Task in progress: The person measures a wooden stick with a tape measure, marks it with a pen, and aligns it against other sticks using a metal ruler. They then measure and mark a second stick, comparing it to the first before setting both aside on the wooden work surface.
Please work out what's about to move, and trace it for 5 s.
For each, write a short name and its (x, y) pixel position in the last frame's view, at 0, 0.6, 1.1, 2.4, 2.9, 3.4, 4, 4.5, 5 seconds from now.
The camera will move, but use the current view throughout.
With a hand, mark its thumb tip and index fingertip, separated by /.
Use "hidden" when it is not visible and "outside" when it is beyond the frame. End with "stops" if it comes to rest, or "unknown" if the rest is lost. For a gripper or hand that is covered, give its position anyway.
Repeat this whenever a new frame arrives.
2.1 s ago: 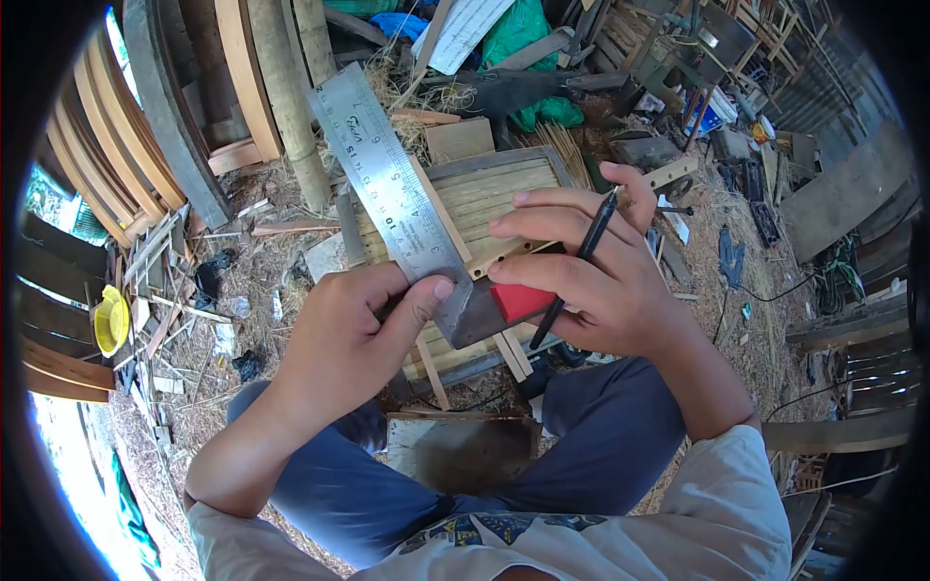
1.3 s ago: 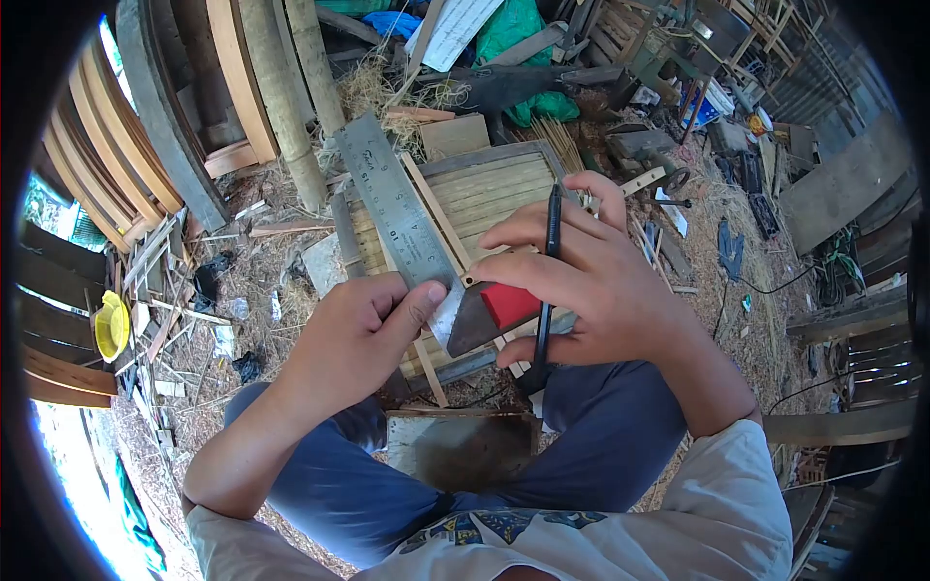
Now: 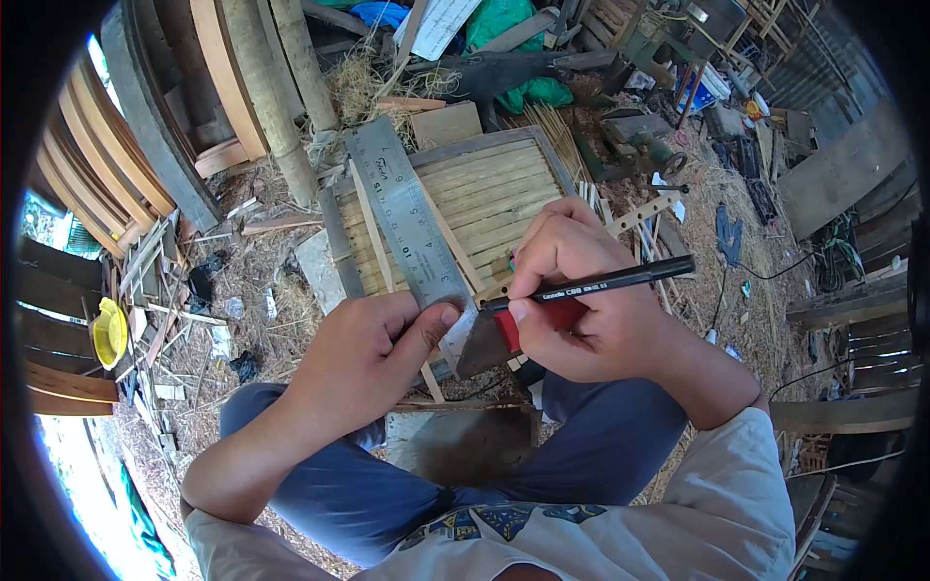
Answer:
black pen: (587, 286) (580, 281) (583, 287) (574, 292) (581, 290) (586, 292) (585, 283) (576, 281) (522, 301)
wooden stick with drilled holes: (584, 241) (581, 242) (581, 243) (580, 246) (581, 243) (583, 243) (581, 246) (579, 247) (559, 240)
right hand: (518, 308)/(531, 297) (515, 310)/(526, 297) (515, 310)/(526, 297) (511, 303)/(520, 294) (516, 313)/(528, 303) (520, 314)/(529, 302) (516, 306)/(531, 295) (512, 311)/(522, 301) (490, 334)/(473, 298)

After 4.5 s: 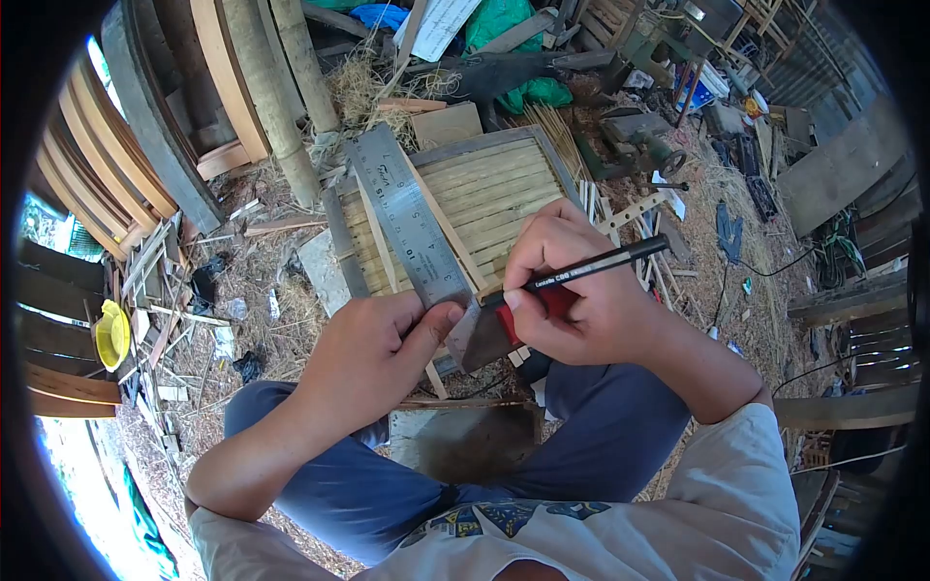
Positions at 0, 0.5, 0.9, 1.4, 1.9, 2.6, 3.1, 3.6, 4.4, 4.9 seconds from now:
metal try square with red handle: (434, 272) (430, 268) (428, 248) (551, 155) (506, 191) stops
black pen: (575, 272) (525, 292) (525, 301) (586, 187) (536, 217) (529, 218) (505, 160) (477, 208) (453, 219) (453, 219)
wooden stick with drilled holes: (578, 240) (559, 234) (540, 220) (421, 193) (415, 193) (417, 196) (368, 195) (339, 174) (350, 173) (354, 187)
left hand: (455, 312)/(416, 342) (440, 297)/(421, 331) (446, 277)/(429, 316) (379, 246)/(373, 251) (366, 260)/(355, 248) (366, 261)/(361, 253) (345, 230)/(371, 241) (333, 193)/(362, 188) (339, 198)/(369, 194) (338, 198)/(368, 203)
right hand: (514, 302)/(524, 292) (493, 325)/(476, 289) (503, 319)/(477, 275) (544, 194)/(564, 167) (507, 234)/(521, 200) (503, 237)/(512, 203) (500, 194)/(517, 201) (481, 236)/(500, 235) (486, 223)/(498, 224) (499, 218)/(510, 212)

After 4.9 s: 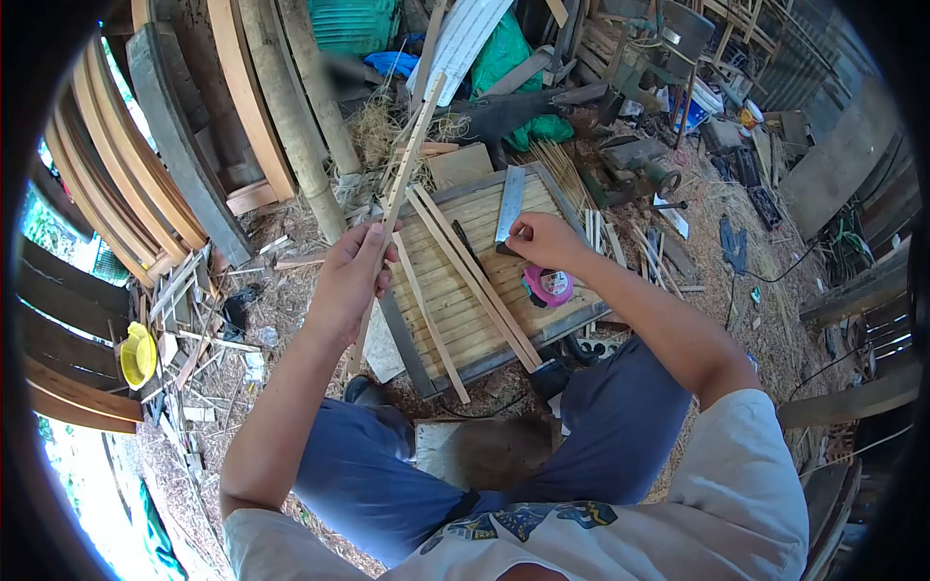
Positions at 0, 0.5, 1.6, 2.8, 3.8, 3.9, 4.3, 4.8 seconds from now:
wooden stick with drilled holes: (391, 218) (402, 217) (414, 210) (448, 230) (438, 208) (441, 208) (472, 268) (392, 225)
pink and teal tape measure: (548, 283) (548, 283) (544, 284) (533, 294) (584, 291) (596, 277) (615, 265) (601, 280)
left hand: (379, 226)/(401, 231) (394, 230)/(407, 229) (392, 247)/(406, 245) (453, 274)/(451, 282) (392, 270)/(393, 276) (389, 267)/(391, 269) (408, 307)/(406, 300) (381, 249)/(395, 255)
right hand: (509, 244)/(518, 238) (531, 256)/(537, 239) (547, 307)/(545, 265) (549, 316)/(513, 280) (565, 290)/(577, 287) (578, 276)/(589, 275) (602, 268)/(611, 264) (577, 250)/(573, 262)

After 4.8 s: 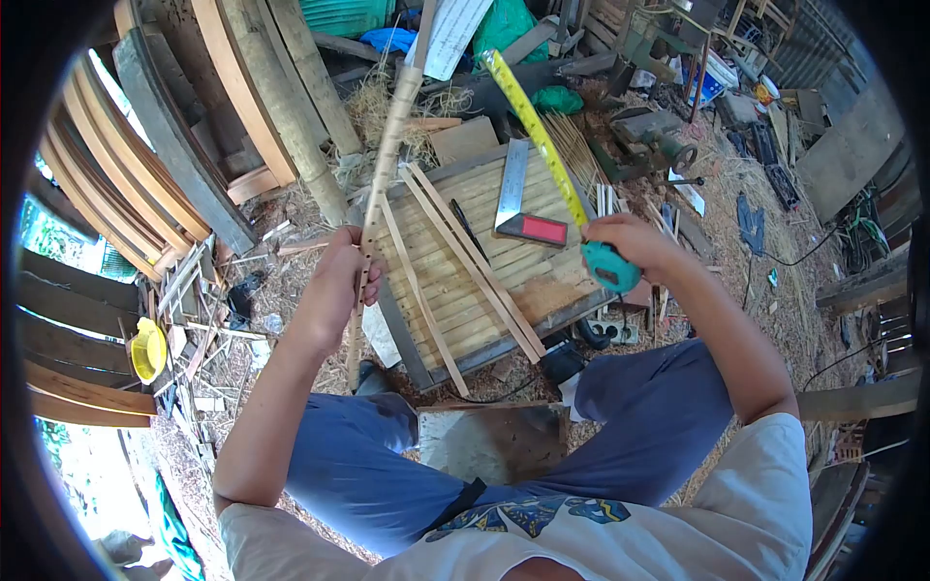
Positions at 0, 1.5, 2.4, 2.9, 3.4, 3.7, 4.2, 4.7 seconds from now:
wooden stick with drilled holes: (373, 211) (404, 202) (410, 222) (408, 225) (422, 229) (415, 227) (426, 233) (433, 241)
pink and teal tape measure: (610, 264) (551, 310) (527, 308) (539, 291) (530, 285) (528, 287) (529, 292) (527, 295)
left hand: (362, 238)/(379, 243) (413, 235)/(416, 216) (417, 234)/(418, 214) (417, 230)/(416, 202) (419, 231)/(414, 200) (417, 234)/(411, 196) (417, 235)/(414, 205) (419, 237)/(414, 208)
right hand: (584, 231)/(580, 244) (511, 276)/(511, 298) (485, 280)/(495, 293) (493, 268)/(510, 273) (493, 258)/(515, 263) (493, 258)/(514, 264) (493, 265)/(512, 270) (491, 267)/(512, 271)

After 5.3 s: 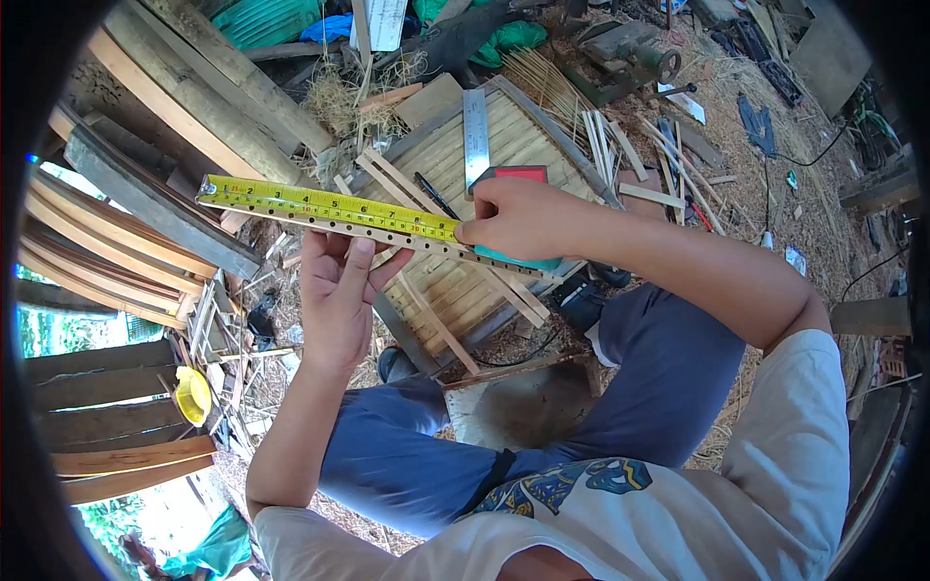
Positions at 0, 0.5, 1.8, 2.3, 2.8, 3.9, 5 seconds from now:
wooden stick with drilled holes: (381, 237) (366, 234) stops
pink and teal tape measure: (513, 254) (513, 246) (495, 233) stops

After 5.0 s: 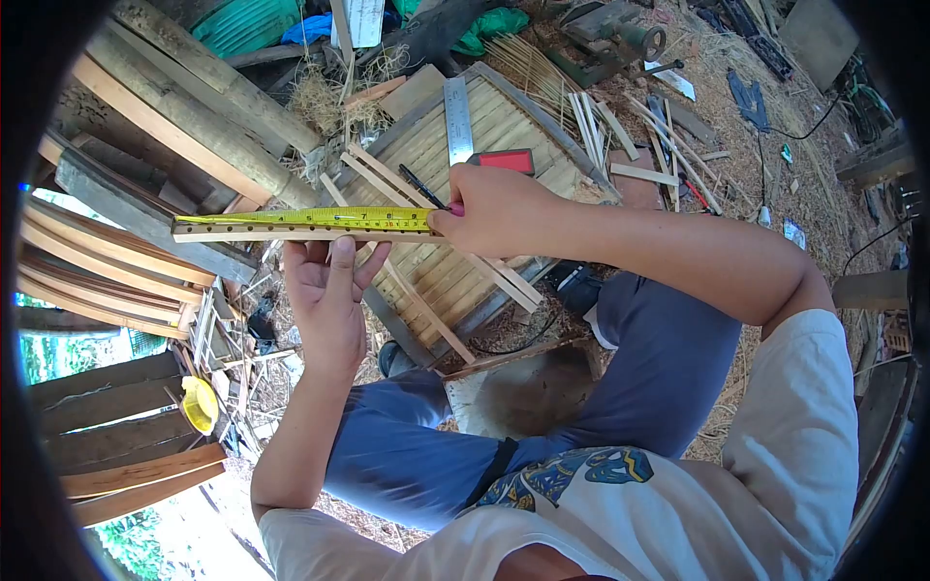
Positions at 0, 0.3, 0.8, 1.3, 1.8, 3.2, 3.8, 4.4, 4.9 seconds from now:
wooden stick with drilled holes: (346, 234) (346, 233) (346, 233) (346, 234) (327, 228) (254, 221) (295, 221) stops
pink and teal tape measure: (474, 221) (472, 221) (472, 221) (471, 221) (494, 209) (522, 168) (510, 204) (513, 214) (504, 227)
left hand: (344, 240)/(322, 208) (344, 239)/(325, 212) (345, 239)/(326, 215) (343, 239)/(327, 214) (328, 234)/(318, 207) (288, 236)/(288, 207) (325, 241)/(332, 216) (325, 242)/(332, 215) (328, 240)/(332, 208)
right hand: (438, 223)/(468, 211) (437, 223)/(467, 211) (437, 224)/(467, 210) (437, 223)/(467, 211) (436, 187)/(472, 182) (462, 134)/(491, 146) (443, 180)/(472, 182) (444, 197)/(474, 194) (438, 210)/(469, 206)

